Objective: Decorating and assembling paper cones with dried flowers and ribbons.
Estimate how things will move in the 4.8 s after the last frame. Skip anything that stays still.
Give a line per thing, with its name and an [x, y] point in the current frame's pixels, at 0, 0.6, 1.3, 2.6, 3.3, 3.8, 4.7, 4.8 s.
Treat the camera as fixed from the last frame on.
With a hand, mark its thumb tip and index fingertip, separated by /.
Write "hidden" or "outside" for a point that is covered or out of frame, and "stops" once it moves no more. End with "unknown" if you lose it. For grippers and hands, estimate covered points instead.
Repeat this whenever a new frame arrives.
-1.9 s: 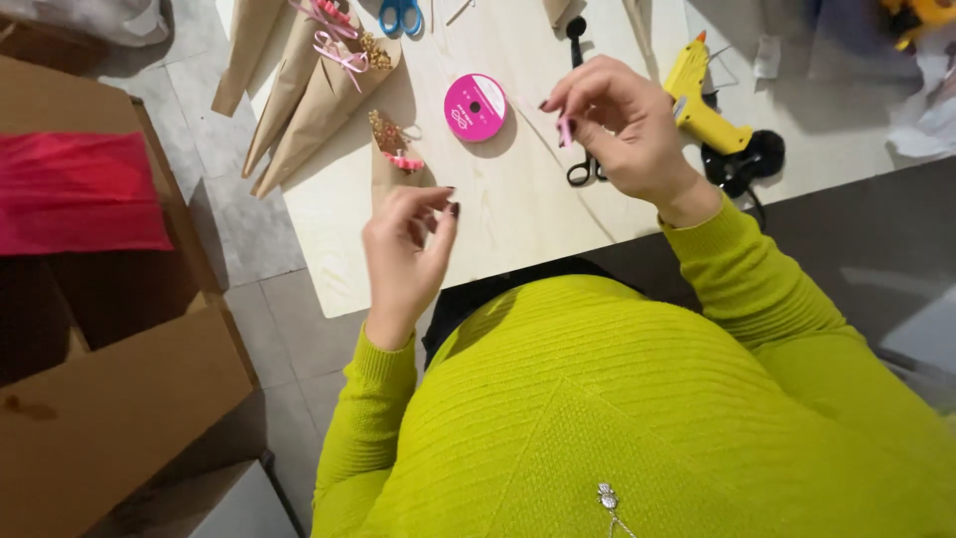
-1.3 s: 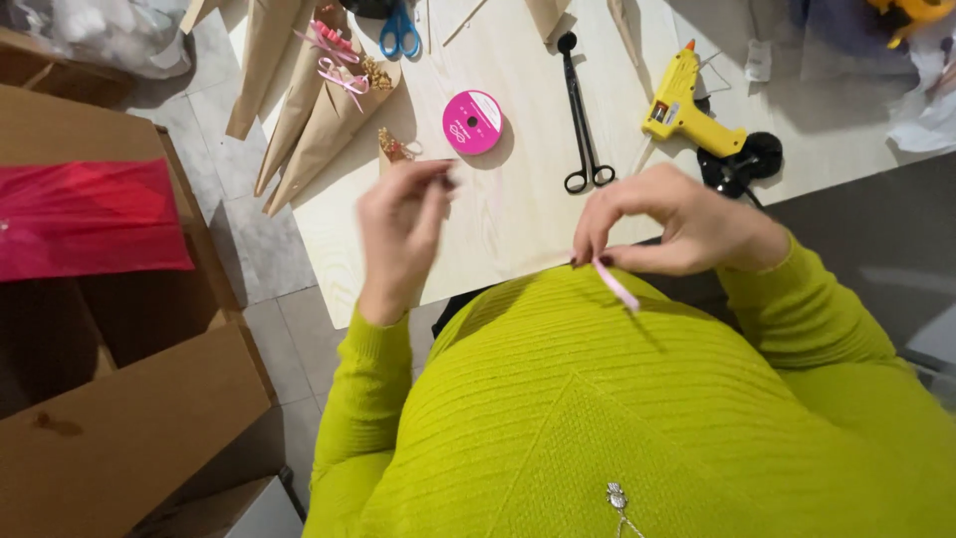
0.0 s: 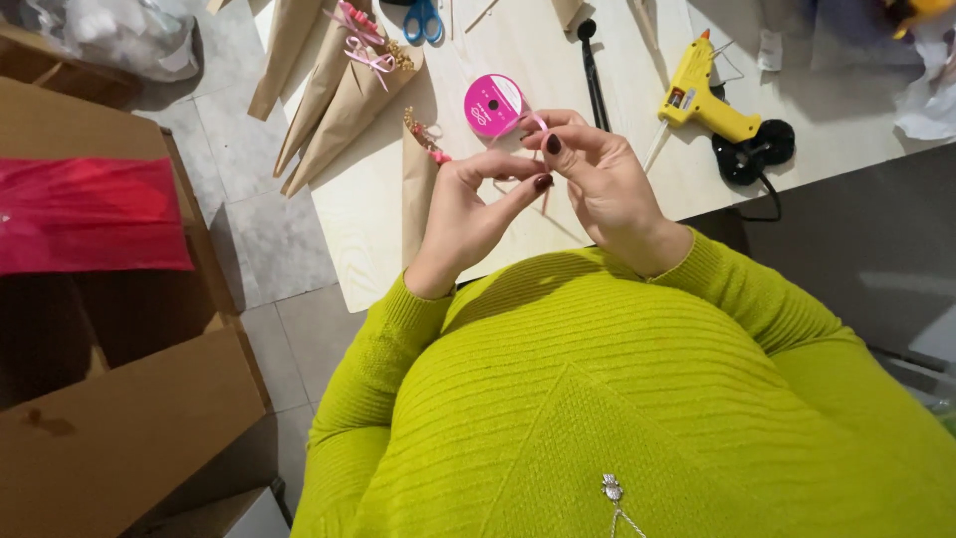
thin pink ribbon: [545, 158] [546, 146] [534, 190] [530, 160] [528, 161] [517, 180] [509, 187] [506, 183]
left hand: [539, 187]/[543, 165] [537, 182]/[540, 171] [501, 217]/[513, 210] [485, 178]/[495, 169] [510, 181]/[510, 163] [520, 185]/[507, 144] [498, 193]/[514, 152] [502, 197]/[512, 150]
right hand: [552, 150]/[535, 148] [570, 142]/[554, 140] [560, 173]/[559, 186] [562, 157]/[556, 169] [555, 153]/[558, 119] [538, 173]/[514, 163] [533, 183]/[525, 178] [537, 181]/[527, 178]

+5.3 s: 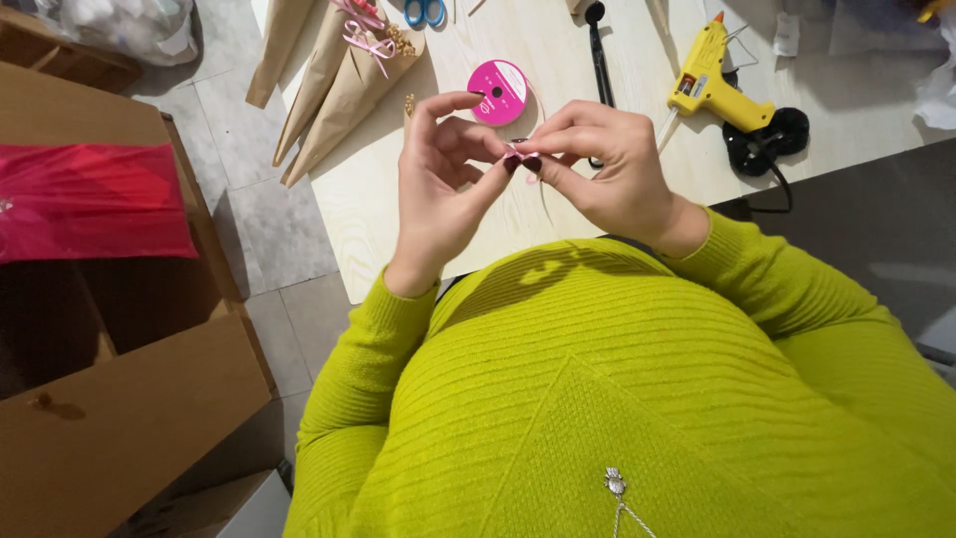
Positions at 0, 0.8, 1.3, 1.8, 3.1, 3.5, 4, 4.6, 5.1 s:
left hand: [513, 161]/[481, 100] [511, 152]/[493, 124] [501, 149]/[485, 131] [505, 161]/[495, 133] [507, 147]/[514, 133] [505, 156]/[518, 151] [517, 163]/[518, 155] [513, 163]/[512, 156] [514, 174]/[515, 165]
right hand: [535, 162]/[521, 149] [533, 151]/[529, 132] [546, 134]/[533, 122] [553, 158]/[530, 93] [545, 159]/[520, 137] [534, 145]/[529, 136] [530, 154]/[525, 144] [527, 161]/[520, 147] [529, 158]/[520, 155]

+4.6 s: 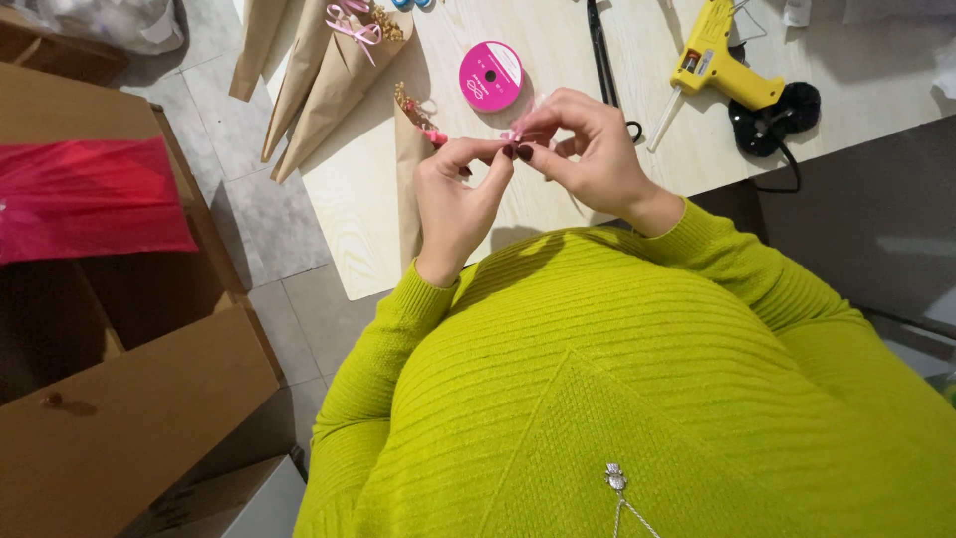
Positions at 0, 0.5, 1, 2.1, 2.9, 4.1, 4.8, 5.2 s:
thin pink ribbon: [514, 136] [521, 134] [525, 133] [533, 135] [527, 139] [527, 141] [537, 147] [533, 151]
left hand: [509, 152]/[508, 144] [511, 163]/[511, 154] [508, 157]/[510, 143] [507, 147]/[508, 136] [511, 150]/[506, 142] [510, 152]/[508, 139] [508, 169]/[518, 161] [517, 164]/[515, 155]
right hand: [523, 149]/[516, 134] [526, 145]/[517, 142] [527, 149]/[521, 144] [529, 146]/[525, 143] [533, 145]/[529, 147] [543, 136]/[533, 146] [540, 154]/[538, 166] [542, 162]/[537, 162]

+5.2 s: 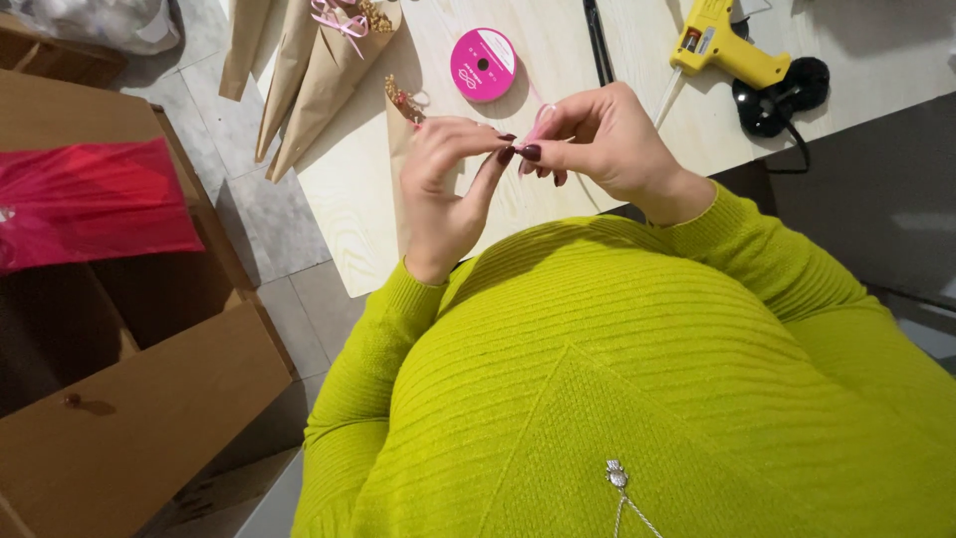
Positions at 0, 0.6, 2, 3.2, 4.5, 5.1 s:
left hand: [507, 157]/[504, 148] [513, 163]/[517, 134] [500, 146]/[505, 126] [505, 154]/[498, 123] [491, 143]/[496, 131] [521, 163]/[531, 148]
right hand: [533, 153]/[529, 153] [543, 149]/[537, 154] [529, 136]/[519, 129] [530, 130]/[525, 132] [534, 111]/[532, 123] [532, 143]/[533, 140]

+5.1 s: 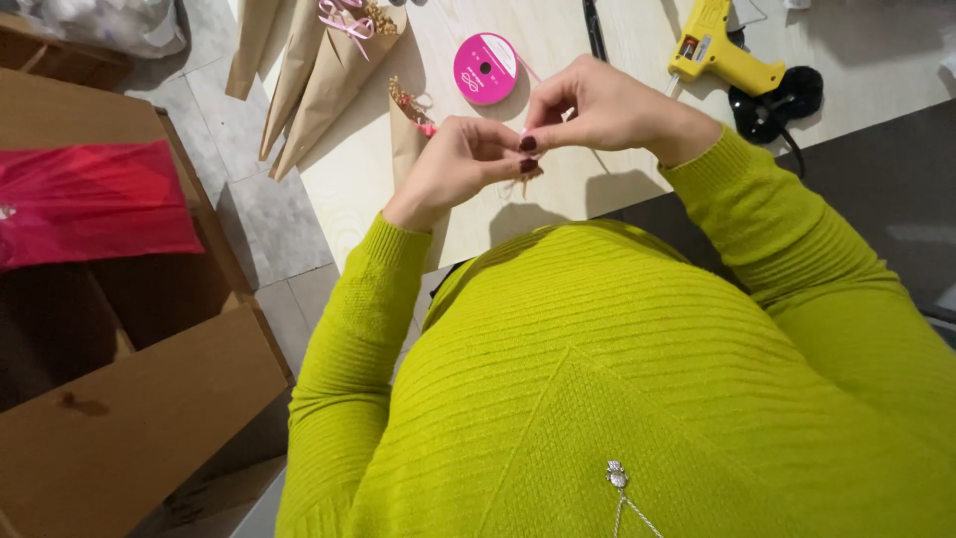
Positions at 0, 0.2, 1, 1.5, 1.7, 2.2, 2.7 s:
left hand: [523, 161]/[532, 146] [514, 157]/[521, 140] [513, 152]/[506, 118] [513, 150]/[503, 116] [513, 153]/[504, 117] stops
right hand: [533, 141]/[534, 139] [535, 115]/[534, 105] [534, 189]/[534, 184] [532, 182]/[533, 182] [531, 194]/[536, 191] [532, 150]/[525, 151] [538, 140]/[531, 145]

